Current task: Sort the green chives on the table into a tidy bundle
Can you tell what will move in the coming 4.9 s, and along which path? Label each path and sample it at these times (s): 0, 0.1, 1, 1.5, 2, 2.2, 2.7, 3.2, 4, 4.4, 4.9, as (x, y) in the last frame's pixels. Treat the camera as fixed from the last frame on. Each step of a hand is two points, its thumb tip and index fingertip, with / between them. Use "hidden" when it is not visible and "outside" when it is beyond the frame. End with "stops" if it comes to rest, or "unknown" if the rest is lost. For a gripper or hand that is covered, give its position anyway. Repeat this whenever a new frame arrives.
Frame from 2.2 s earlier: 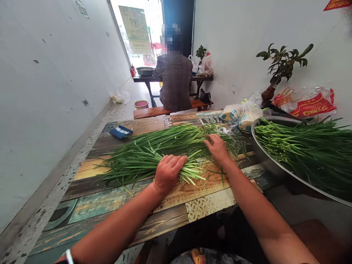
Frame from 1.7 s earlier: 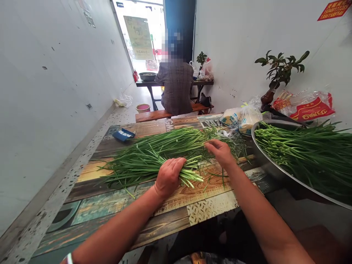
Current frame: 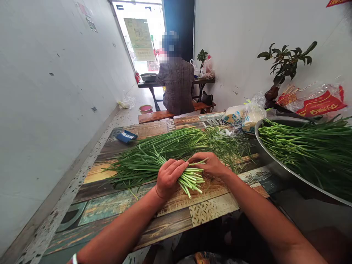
right hand: (191, 165)/(188, 163) (194, 161)/(192, 161) (194, 161)/(191, 162) (208, 145)/(203, 142) (205, 144)/(204, 150) (215, 138)/(217, 143) (197, 161)/(194, 156) (198, 155)/(194, 158) (209, 142)/(209, 146) (201, 151)/(202, 156) (200, 155)/(201, 157)

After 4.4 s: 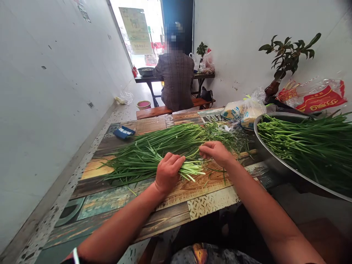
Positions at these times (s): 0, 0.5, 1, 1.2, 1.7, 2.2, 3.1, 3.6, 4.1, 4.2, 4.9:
left hand: (184, 164)/(186, 159) (184, 165)/(186, 160) (184, 166)/(187, 161) (184, 166)/(187, 160) (186, 167)/(188, 162) (185, 167)/(188, 163) (184, 167)/(186, 163) (185, 166)/(185, 162) (185, 166)/(185, 162) (185, 166)/(185, 162) (188, 168)/(188, 166)
right hand: (199, 147)/(200, 151) (198, 151)/(199, 153) (197, 150)/(197, 152) (196, 150)/(199, 154) (193, 154)/(196, 158) (194, 154)/(195, 158) (200, 147)/(199, 149) (197, 149)/(199, 153) (204, 142)/(201, 140) (204, 141)/(204, 144) (189, 166)/(196, 170)

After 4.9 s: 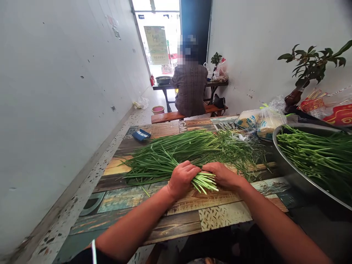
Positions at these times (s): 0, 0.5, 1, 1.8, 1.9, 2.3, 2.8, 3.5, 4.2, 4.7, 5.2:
left hand: (201, 175)/(201, 173) (201, 175)/(201, 174) (199, 174)/(198, 172) (200, 174)/(203, 170) (201, 175)/(204, 169) (197, 172)/(200, 160) (200, 172)/(203, 163) (201, 174)/(201, 172) stops
right hand: (202, 173)/(209, 179) (211, 167)/(222, 175) (220, 147)/(221, 156) (220, 148)/(221, 148) (217, 150)/(216, 149) (214, 156)/(213, 154) (212, 164)/(210, 164) (203, 169)/(203, 171) (210, 161)/(213, 163) (202, 168)/(211, 176) (206, 167)/(213, 175)

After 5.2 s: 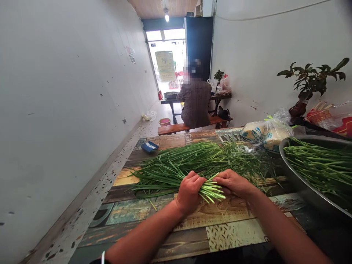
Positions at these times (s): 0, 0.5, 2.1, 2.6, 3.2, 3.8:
left hand: (207, 186)/(207, 185) (206, 184)/(206, 184) (204, 186)/(205, 183) (203, 185)/(206, 179) (204, 185)/(205, 174) (204, 184)/(205, 177)
right hand: (212, 179)/(219, 189) (211, 170)/(215, 177) (236, 152)/(239, 166) (223, 163)/(222, 164) (227, 158)/(225, 161) (216, 167)/(216, 169)

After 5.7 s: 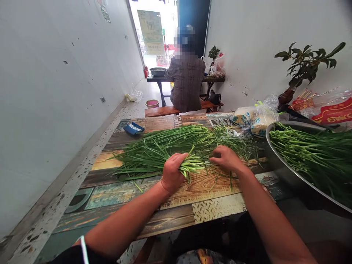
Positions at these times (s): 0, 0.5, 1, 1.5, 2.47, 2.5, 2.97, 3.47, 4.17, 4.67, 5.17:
bunch of green chives: (162, 162) (165, 161) (166, 161) (165, 162) (165, 161) (166, 161) (164, 161) (115, 129) (90, 70) (179, 77) (299, 21)
left hand: (188, 164)/(191, 157) (194, 166)/(196, 158) (194, 167)/(194, 164) (193, 167)/(194, 162) (195, 171)/(197, 164) (195, 171)/(197, 164) (194, 166)/(195, 159) (116, 110)/(127, 120) (13, 13)/(69, 45) unknown
right hand: (210, 158)/(212, 158) (202, 161)/(202, 161) (204, 158)/(206, 161) (220, 139)/(224, 148) (203, 161)/(208, 170) (203, 161)/(208, 169) (209, 149)/(206, 139) (173, 159)/(172, 145) (198, 112)/(197, 90) (194, 93)/(183, 76) (295, 31)/(294, 16)

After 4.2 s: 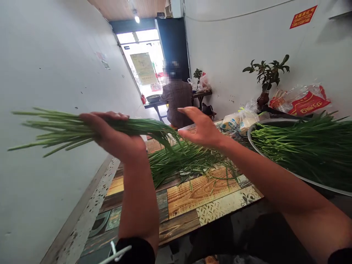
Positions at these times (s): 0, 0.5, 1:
bunch of green chives: (113, 127) (160, 119) (221, 75)
left hand: (83, 114)/(104, 119) (148, 100)/(157, 108) (221, 150)/(208, 119)
right hand: (180, 133)/(177, 119) (174, 122)/(165, 113) (220, 80)/(218, 72)

